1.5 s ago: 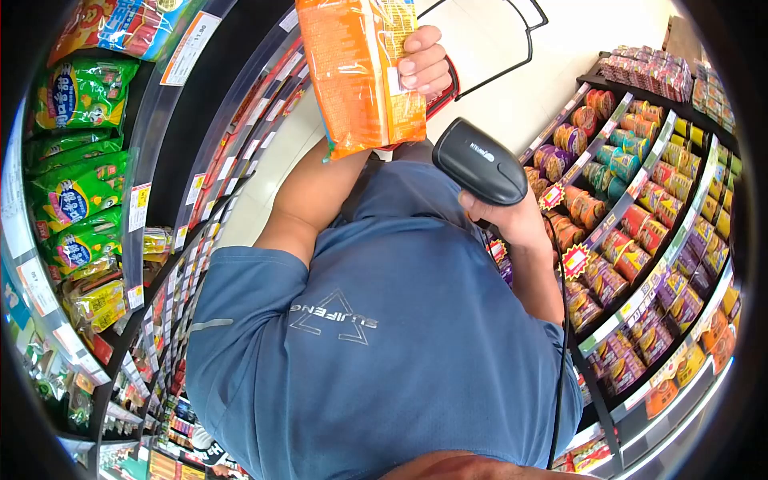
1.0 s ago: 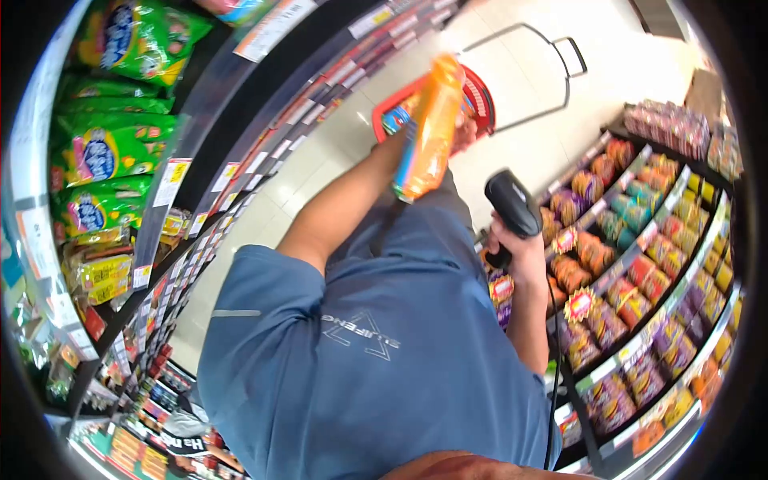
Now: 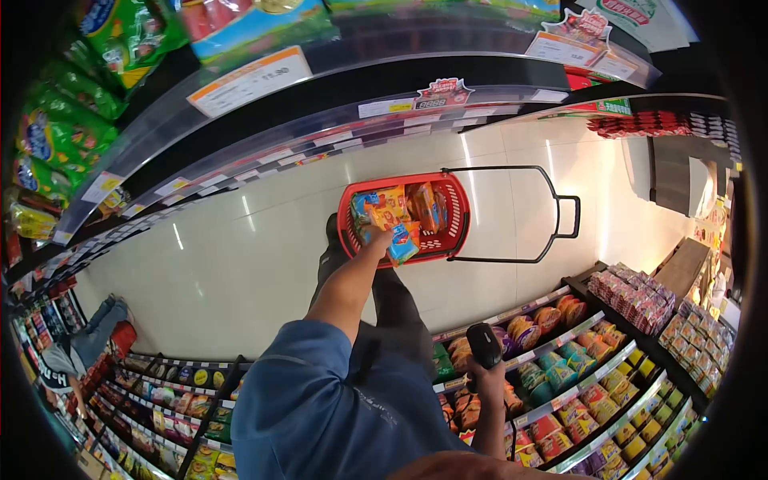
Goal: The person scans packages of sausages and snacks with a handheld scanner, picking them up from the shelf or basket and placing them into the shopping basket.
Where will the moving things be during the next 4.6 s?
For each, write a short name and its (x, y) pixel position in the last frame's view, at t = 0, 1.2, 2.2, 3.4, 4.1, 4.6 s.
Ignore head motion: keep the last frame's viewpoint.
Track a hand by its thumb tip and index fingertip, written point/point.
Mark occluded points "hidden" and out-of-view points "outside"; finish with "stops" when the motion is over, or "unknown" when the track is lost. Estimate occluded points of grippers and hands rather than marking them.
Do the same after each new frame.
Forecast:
black handheld barcode scanner: (484, 346) (458, 296) (343, 302) (485, 290) (451, 281) (440, 284)
orange and blue sausage pack: (394, 233) (380, 272) hidden hidden hidden hidden
orange and blue sausage pack: (252, 24) (252, 24) (252, 24) (252, 24) outside outside
left hand: (392, 230)/(376, 221) (351, 244)/(351, 244) (291, 246)/(307, 238) outside outside unknown
right hand: (470, 361)/(471, 360) (443, 318)/(456, 310) (326, 324)/(345, 306) (472, 312)/(484, 294) (435, 306)/(453, 281) (428, 306)/(449, 282)

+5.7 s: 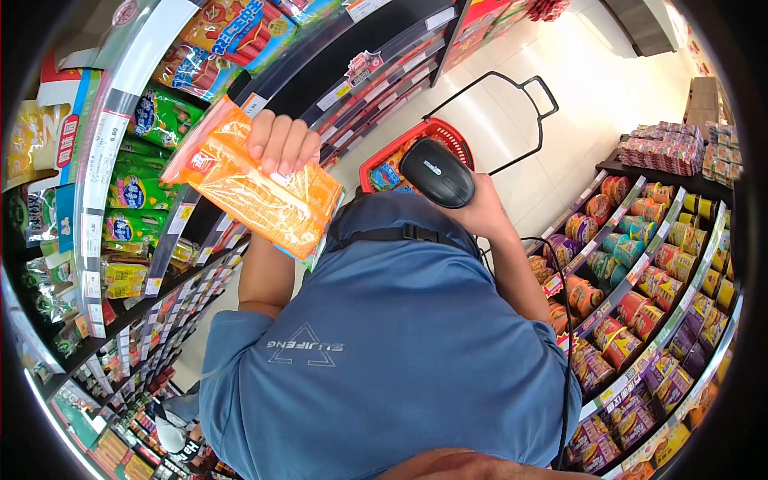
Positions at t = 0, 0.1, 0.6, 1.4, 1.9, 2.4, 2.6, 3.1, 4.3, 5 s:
black handheld barcode scanner: (437, 173) (443, 176) (467, 181) (475, 176) (500, 170) (511, 197) (502, 187) (453, 160) (436, 167) (444, 199)
orange and blue sausage pack: (256, 180) (267, 178) (316, 154) (360, 159) (382, 174) (413, 182) (408, 171) (387, 169) hidden hidden
orange and blue sausage pack: (192, 70) (192, 70) (192, 70) (192, 70) (192, 70) (192, 70) (192, 70) (192, 70) (262, 159) (338, 150)
left hand: (254, 137)/(257, 155) (268, 129)/(268, 148) (312, 94)/(309, 115) (351, 122)/(362, 140) (359, 149)/(372, 159) (398, 173)/(400, 176) (403, 173)/(402, 181) (210, 71)/(200, 68) (239, 114)/(268, 119) (326, 108)/(353, 125)
right hand: (433, 201)/(435, 176) (437, 205)/(438, 182) (462, 221)/(454, 180) (472, 210)/(463, 176) (493, 191)/(497, 188) (505, 216)/(503, 207) (497, 207)/(501, 208) (444, 182)/(451, 181) (423, 202)/(425, 176) (424, 238)/(429, 199)

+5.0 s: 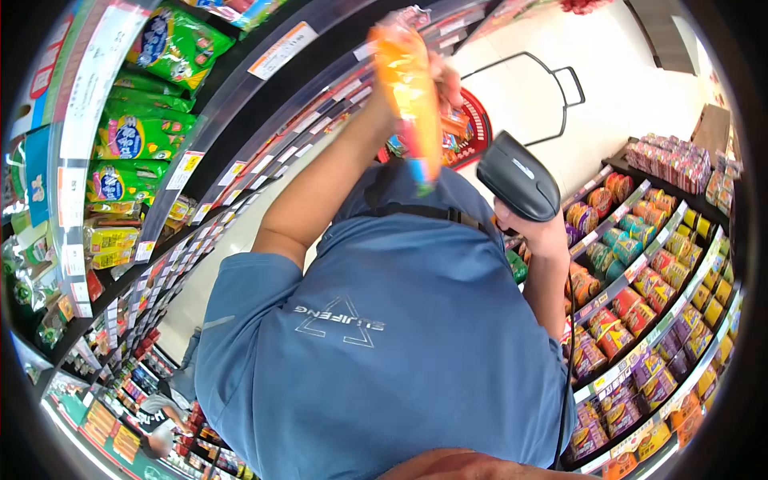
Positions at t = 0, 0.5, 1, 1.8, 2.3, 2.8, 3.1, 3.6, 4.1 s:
black handheld barcode scanner: (518, 176) (514, 199) (520, 194) (484, 171) (472, 171) (465, 203) (464, 203) (475, 211) (498, 183)
orange and blue sausage pack: (408, 102) (422, 139) (431, 138) (439, 142) hidden hidden hidden hidden hidden
orange and blue sausage pack: (240, 10) (240, 10) (240, 1) outside (258, 15) (351, 106) (389, 107) (410, 149) (415, 137)
left hand: (402, 53)/(429, 78) (414, 126)/(405, 132) (428, 128)/(422, 133) outside (212, 1)/outside (388, 74)/(389, 102) (423, 88)/(418, 112) (403, 124)/(409, 134) (416, 132)/(408, 139)
right hand: (494, 213)/(501, 173) (496, 222)/(501, 206) (507, 219)/(512, 207) (469, 193)/(473, 190) (455, 194)/(460, 182) (439, 238)/(453, 203) (440, 234)/(449, 206) (464, 225)/(467, 218) (487, 199)/(489, 200)

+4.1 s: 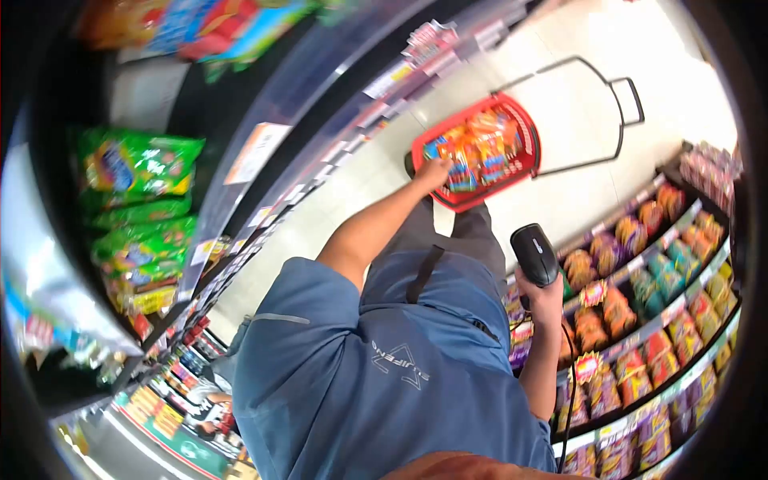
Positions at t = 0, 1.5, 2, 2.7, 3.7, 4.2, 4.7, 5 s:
black handheld barcode scanner: (534, 254) (513, 318) (498, 356) (532, 289) (532, 243) (525, 241) (526, 257) (519, 293)
orange and blue sausage pack: (198, 26) (280, 224) (330, 310) (443, 178) (466, 223) hidden hidden hidden
orange and blue sausage pack: hidden hidden (197, 15) (197, 15) (230, 11) (185, 75) (339, 234) (363, 250)
left hand: (453, 162)/(446, 166) (245, 187)/(284, 210) (394, 335)/(376, 318) (444, 151)/(444, 160) (160, 28)/(146, 38) (122, 95)/(137, 62) (364, 204)/(382, 230) (424, 241)/(431, 249)
right hand: (518, 274)/(521, 273) (477, 339)/(501, 306) (458, 380)/(485, 339) (511, 306)/(519, 299) (514, 267)/(518, 259) (507, 265)/(511, 255) (507, 284)/(514, 262) (497, 331)/(523, 286)

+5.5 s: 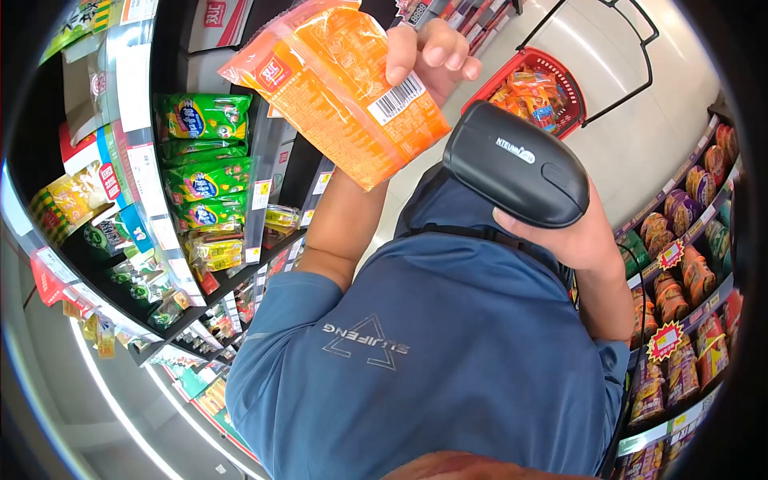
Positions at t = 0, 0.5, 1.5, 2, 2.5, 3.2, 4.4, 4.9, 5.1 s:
black handheld barcode scanner: (516, 164) (586, 164) (584, 155) (546, 123) (553, 130) (530, 102) (489, 157) (580, 154) (585, 153)
orange and blue sausage pack: (338, 94) (491, 100) (507, 105) (507, 105) (507, 105) hidden hidden hidden hidden
orange and blue sausage pack: outside outside outside outside outside (299, 50) (291, 77) (475, 58) (506, 96)
left hand: (377, 71)/(388, 85) (468, 65)/(482, 70) (491, 104)/(493, 103) outside outside (264, 22)/outside (312, 47)/(351, 54) (443, 26)/(472, 29) (492, 73)/(495, 73)
right hand: (498, 217)/(503, 165) (563, 189)/(570, 171) (569, 176)/(575, 182) (533, 150)/(540, 143) (539, 156)/(545, 145) (515, 138)/(521, 119) (454, 223)/(467, 164) (549, 190)/(562, 157) (563, 181)/(572, 169)

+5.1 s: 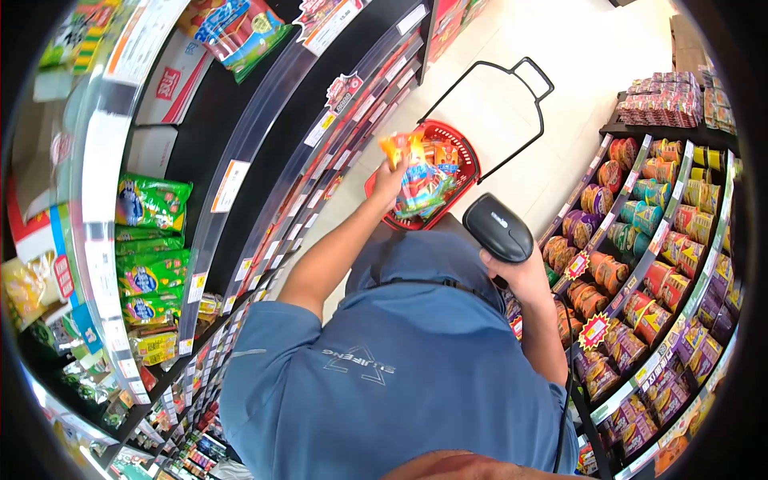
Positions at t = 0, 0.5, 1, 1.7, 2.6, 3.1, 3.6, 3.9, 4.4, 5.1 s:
black handheld barcode scanner: (498, 229) (514, 224) (506, 209) (486, 205) (464, 212) (434, 229) (406, 263) (432, 265) (436, 262) (466, 253)
orange and blue sausage pack: (416, 176) (417, 196) (417, 189) hidden hidden hidden hidden hidden hidden hidden
orange and blue sausage pack: (234, 31) (234, 31) (234, 31) (245, 29) (302, 179) (317, 187) (302, 206) (356, 206) (395, 183) (418, 201)
left hand: (404, 158)/(406, 156) (421, 187)/(404, 183) (409, 164)/(404, 154) (207, 15)/(209, 13) (299, 162)/(329, 163) (305, 176)/(336, 172) (298, 201)/(317, 206) (351, 178)/(373, 190) (383, 176)/(387, 172) (411, 199)/(410, 196)
right hand: (483, 254)/(488, 243) (502, 249)/(506, 235) (499, 236)/(500, 226) (473, 233)/(475, 217) (453, 243)/(454, 219) (423, 267)/(424, 237) (390, 299)/(396, 261) (413, 300)/(421, 265) (419, 293)/(428, 266) (457, 279)/(464, 264)

